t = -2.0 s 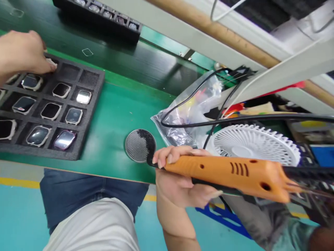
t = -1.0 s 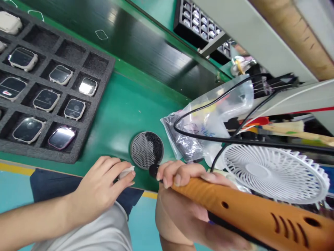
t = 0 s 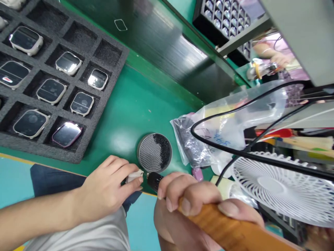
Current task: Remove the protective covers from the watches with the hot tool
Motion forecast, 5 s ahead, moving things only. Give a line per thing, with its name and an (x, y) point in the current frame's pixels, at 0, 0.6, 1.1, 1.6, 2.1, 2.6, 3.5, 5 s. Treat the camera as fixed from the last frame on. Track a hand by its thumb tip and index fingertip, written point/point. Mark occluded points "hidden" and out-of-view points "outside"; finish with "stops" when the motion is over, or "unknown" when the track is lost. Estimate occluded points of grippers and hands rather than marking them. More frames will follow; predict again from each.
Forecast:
orange electric tool with black tip: (227, 231) (225, 227) (220, 227) (219, 228) (220, 231) (218, 239) (218, 225) hidden
left hand: (135, 184)/(142, 179) (135, 184)/(142, 178) (136, 184)/(143, 177) (136, 184)/(142, 177) (136, 185)/(141, 176) (138, 178)/(142, 177) (134, 183)/(141, 177) (133, 181)/(141, 176)
right hand: (256, 239)/(226, 212) (250, 235)/(224, 207) (246, 238)/(226, 215) (233, 245)/(228, 220) outside/(233, 227) outside (237, 236)/(223, 212) unknown

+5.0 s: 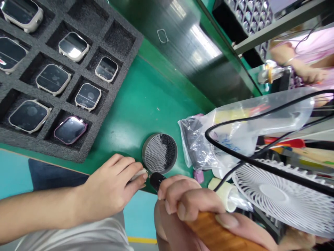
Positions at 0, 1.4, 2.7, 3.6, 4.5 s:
orange electric tool with black tip: hidden outside (236, 241) (225, 236) (227, 239)
left hand: (138, 182)/(146, 177) (139, 190)/(147, 181) stops

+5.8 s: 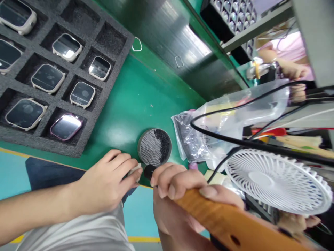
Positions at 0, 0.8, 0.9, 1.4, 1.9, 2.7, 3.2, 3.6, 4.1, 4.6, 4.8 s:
orange electric tool with black tip: (224, 222) (261, 217) (260, 216) (258, 217) (252, 221) (223, 215) (212, 214) (267, 236) (261, 219) (260, 229) (248, 226)
left hand: (133, 182)/(141, 172) (130, 178)/(141, 170) (130, 178)/(141, 170) (129, 178)/(141, 170) (129, 179)/(142, 172) (128, 178)/(142, 170) (129, 179)/(141, 171) (124, 179)/(142, 168) (133, 179)/(141, 170) stops
right hand: (231, 240)/(211, 194) outside/(237, 182) outside/(234, 181) outside/(235, 186) outside/(247, 197) (238, 229)/(225, 202) (213, 216)/(204, 193) outside/(239, 196) outside/(237, 188) (278, 243)/(241, 200) (259, 233)/(241, 206)

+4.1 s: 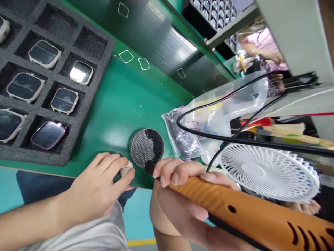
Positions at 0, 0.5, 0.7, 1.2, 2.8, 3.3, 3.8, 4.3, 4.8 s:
orange electric tool with black tip: (240, 210) (235, 221) (225, 219) (210, 209) outside outside (281, 225) (263, 215) (261, 217)
cream-cased smartwatch: (125, 170) (128, 172) (127, 172) (128, 171) outside outside stops
cream-cased smartwatch: hidden hidden hidden hidden outside outside (52, 84) (122, 172) (123, 171)
left hand: (125, 182)/(133, 172) (127, 184)/(134, 174) (126, 183)/(134, 174) (127, 184)/(134, 174) outside outside unknown
right hand: (292, 249)/(215, 181) (251, 234)/(218, 193) (237, 225)/(218, 199) (225, 221)/(199, 189) unknown

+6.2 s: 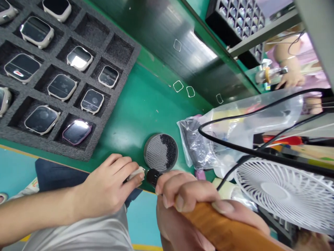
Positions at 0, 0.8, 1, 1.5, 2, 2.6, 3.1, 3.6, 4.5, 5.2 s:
orange electric tool with black tip: (224, 228) (301, 242) (292, 237) outside (240, 236) (224, 230) (305, 250) (280, 233) (242, 234) (229, 231)
left hand: (133, 182)/(142, 176) (136, 184)/(144, 175) (140, 187)/(143, 174) (140, 187)/(144, 178) (138, 186)/(144, 177) (137, 185)/(144, 176) (136, 187)/(144, 179) (131, 183)/(141, 178) (137, 182)/(146, 177) (137, 182)/(145, 176)
right hand: outside/(225, 214) outside/(254, 196) outside/(249, 196) unknown

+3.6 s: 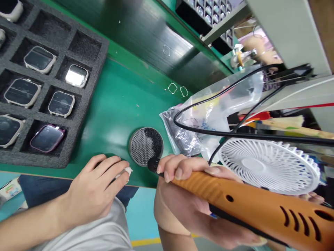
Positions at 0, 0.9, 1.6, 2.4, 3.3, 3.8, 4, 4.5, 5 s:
orange electric tool with black tip: (240, 202) (206, 210) (192, 209) (181, 208) (262, 208) (260, 211) (258, 210) (261, 242) (219, 216)
left hand: (118, 181)/(128, 174) (123, 179)/(132, 172) (123, 179)/(131, 172) (122, 179)/(130, 173) (124, 183)/(132, 172) (125, 182)/(131, 172) (120, 181)/(131, 174) (130, 184)/(134, 175) (129, 183)/(132, 174)
right hand: (298, 247)/(213, 172) (230, 248)/(203, 196) (203, 220)/(189, 195) (175, 216)/(150, 193) (289, 248)/(222, 175) (282, 250)/(222, 177) (280, 243)/(218, 175) unknown

